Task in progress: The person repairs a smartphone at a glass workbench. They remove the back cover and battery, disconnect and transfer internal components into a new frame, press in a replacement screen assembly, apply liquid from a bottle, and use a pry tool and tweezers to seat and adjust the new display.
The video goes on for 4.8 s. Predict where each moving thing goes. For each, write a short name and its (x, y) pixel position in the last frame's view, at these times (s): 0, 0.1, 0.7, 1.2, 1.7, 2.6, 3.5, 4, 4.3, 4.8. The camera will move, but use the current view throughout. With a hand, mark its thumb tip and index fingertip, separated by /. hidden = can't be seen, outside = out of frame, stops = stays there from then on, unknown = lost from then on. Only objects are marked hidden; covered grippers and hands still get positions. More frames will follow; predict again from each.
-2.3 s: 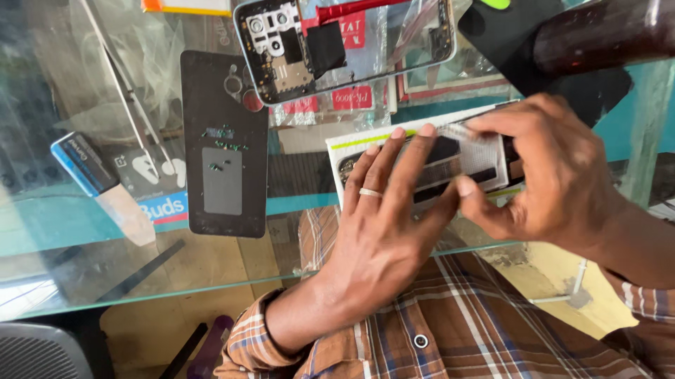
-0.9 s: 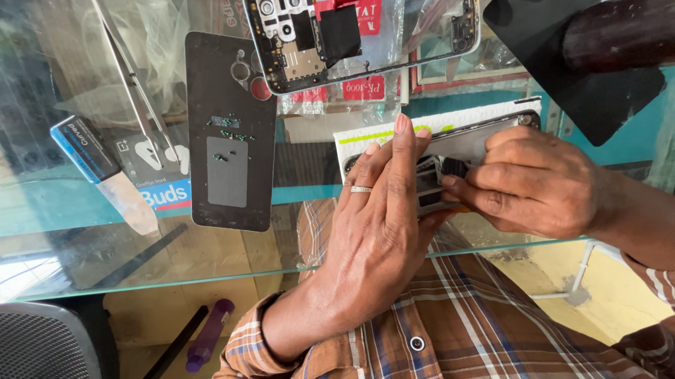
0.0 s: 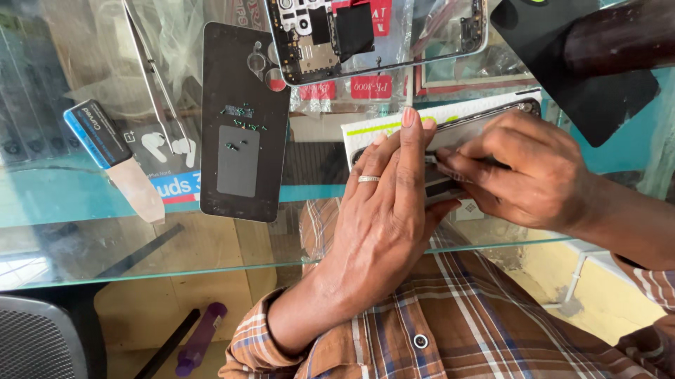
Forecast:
phone display assembly with orange flex cable: (445, 153) (446, 153) (432, 148) (431, 143) (436, 143) (419, 154) (416, 153) (424, 157) (432, 152) (431, 152)
left hand: (449, 201)/(405, 120) (451, 201)/(403, 123) (419, 200)/(386, 108) (406, 206)/(422, 154) (438, 193)/(426, 109) (420, 199)/(335, 113) (423, 206)/(343, 106) (422, 210)/(379, 120) stops
right hand: (456, 170)/(451, 157) (456, 175)/(453, 165) (458, 199)/(459, 180) (482, 222)/(463, 206) (470, 225)/(463, 211) (420, 184)/(414, 161) (421, 171)/(433, 154) (473, 157)/(506, 133) (500, 147)/(539, 127) (537, 144)/(560, 124)

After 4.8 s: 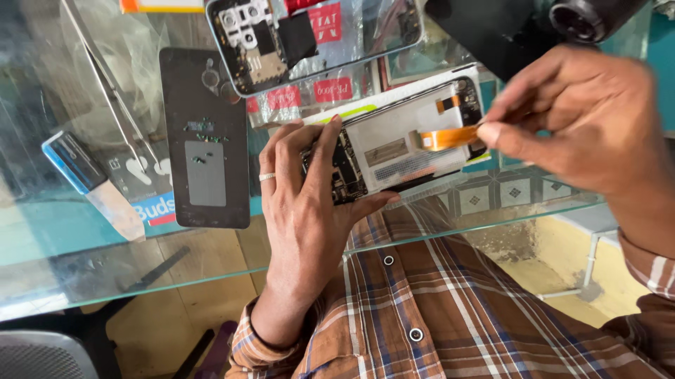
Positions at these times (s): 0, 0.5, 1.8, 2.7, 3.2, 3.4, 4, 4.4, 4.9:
phone display assembly with orange flex cable: (392, 144) (391, 145) (387, 164) (385, 163) (381, 162) (384, 154) (382, 161) (380, 160) (382, 155)
dark glue cleaner bottle: (593, 15) (587, 26) outside stops
left hand: (389, 203)/(334, 123) (387, 204)/(330, 124) (394, 219)/(349, 147) (393, 218)/(348, 147) (390, 214)/(346, 143) (394, 214)/(369, 132) (403, 126)/(400, 117) (392, 129)/(412, 111) (372, 148)/(387, 123)
right hand: (498, 124)/(516, 101) (614, 23)/(617, 20) (582, 136)/(465, 140) (589, 111)/(461, 135) (571, 113)/(445, 150) (471, 181)/(488, 124) (426, 185)/(442, 148) (427, 181)/(442, 148) (431, 174)/(444, 142)

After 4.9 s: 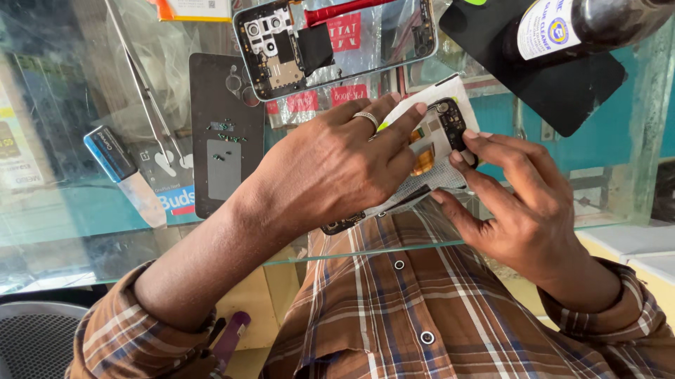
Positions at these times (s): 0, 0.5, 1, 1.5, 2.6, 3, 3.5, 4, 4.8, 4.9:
phone display assembly with orange flex cable: (395, 168) (392, 166) (387, 163) (387, 163) (388, 169) (382, 172) (367, 195) (369, 191) (264, 158) (249, 156)
white and green screen box: (427, 114) (427, 114) (427, 114) (427, 114) (427, 114) (427, 114) (427, 114) (427, 114) (376, 173) (376, 165)
left hand: (385, 162)/(402, 138) (371, 163)/(391, 129) (254, 241)/(229, 222) (166, 218)/(161, 239) (374, 225)/(346, 161) (364, 229)/(344, 148) (347, 240)/(317, 160) (351, 232)/(321, 168) (262, 241)/(122, 192) (249, 240)/(103, 202)
right hand: (444, 190)/(459, 159) (413, 214)/(436, 152) (518, 214)/(535, 187) (540, 210)/(552, 187) outside/(650, 218) (632, 219)/(603, 185) (553, 60)/(578, 21) unknown

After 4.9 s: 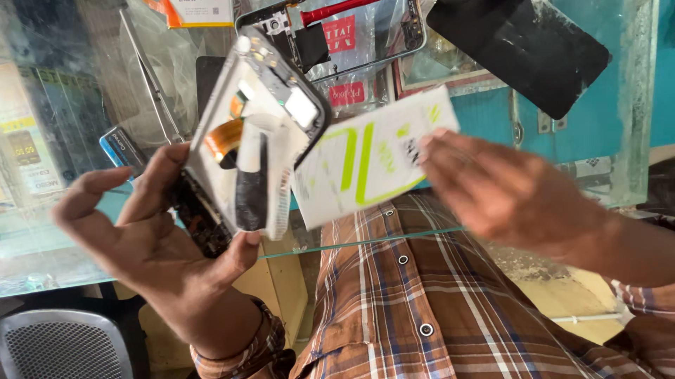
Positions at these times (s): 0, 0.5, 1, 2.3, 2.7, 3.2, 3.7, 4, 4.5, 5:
phone display assembly with orange flex cable: (248, 142) (203, 154) (379, 178) (382, 165) (382, 165) (464, 77) (527, 135) (526, 137) (540, 130) (375, 171)
white and green screen box: (374, 158) (372, 178) (377, 146) (377, 146) (377, 146) (371, 150) (384, 143) stops
metal tweezers: (152, 84) (152, 84) (152, 84) (152, 84) (152, 84) (152, 84) (152, 84) (157, 79) (311, 154) (338, 137)
left hand: (249, 222)/(114, 188) (225, 235)/(77, 213) (368, 221)/(331, 158) (364, 221)/(308, 163) (361, 214)/(282, 169) (353, 202)/(303, 152) (285, 175)/(258, 156) (163, 96)/(145, 105) (314, 159)/(297, 146) (383, 199)/(326, 101)
right hand: (452, 157)/(435, 151) (464, 181)/(452, 167) (468, 83)/(446, 59) (443, 181)/(439, 117) (417, 203)/(391, 132) (496, 154)/(461, 96) (567, 221)/(522, 141) (543, 230)/(525, 151) (547, 227)/(532, 146) (436, 235)/(434, 129)

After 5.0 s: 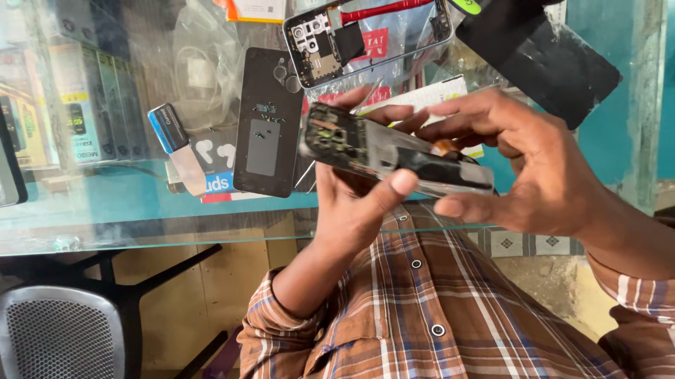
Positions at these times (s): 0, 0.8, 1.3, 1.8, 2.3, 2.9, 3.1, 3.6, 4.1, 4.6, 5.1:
phone display assembly with orange flex cable: (395, 156) (306, 168) (327, 163) (328, 158) (328, 147) (331, 139) (337, 140) (338, 135) (354, 133) (366, 133) (364, 137)
thin metal pry tool: hidden hidden (487, 114) (487, 114) (491, 122) (549, 224) (539, 185) (527, 153) (531, 140) (442, 168) (437, 163)
left hand: (403, 178)/(355, 94) (315, 178)/(284, 129) (328, 160)/(306, 129) (323, 149)/(302, 120) (319, 140)/(301, 121) (320, 131)/(296, 119) (321, 130)/(297, 118) (329, 128)/(304, 118) (339, 127)/(328, 120) (345, 126)/(335, 119) (349, 132)/(341, 122)
right hand: (449, 214)/(452, 121) (520, 84)/(526, 69) (501, 115)/(511, 101) (514, 157)/(515, 142) (486, 214)/(508, 141) (557, 245)/(549, 229) (551, 218)/(548, 193) (539, 157)/(541, 147) (535, 148)/(545, 126) (442, 192)/(453, 183) (439, 182)/(446, 177)

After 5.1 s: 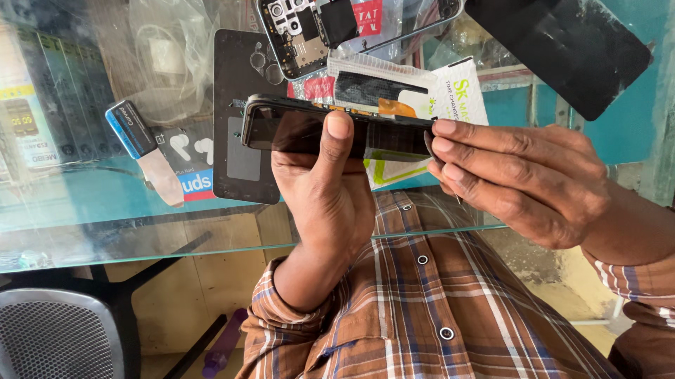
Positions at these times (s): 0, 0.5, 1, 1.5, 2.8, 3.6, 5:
phone display assembly with orange flex cable: (352, 127) (352, 127) (353, 132) (355, 134) (357, 132) (350, 148) (353, 150)
thin metal pry tool: (438, 160) (436, 158) (437, 157) (441, 153) (469, 122) (472, 164) (530, 188)
left hand: (335, 122)/(326, 111) (333, 121)/(322, 110) (339, 126)/(327, 113) (347, 127)/(328, 114) (361, 141)/(317, 129) (362, 153)/(295, 109) (348, 159)/(286, 118)
right hand: (438, 176)/(447, 173) (437, 173)/(443, 171) (437, 170)/(449, 167) (439, 163)/(458, 163) (460, 123)/(470, 111) (458, 160)/(469, 144) (494, 166)/(511, 151)

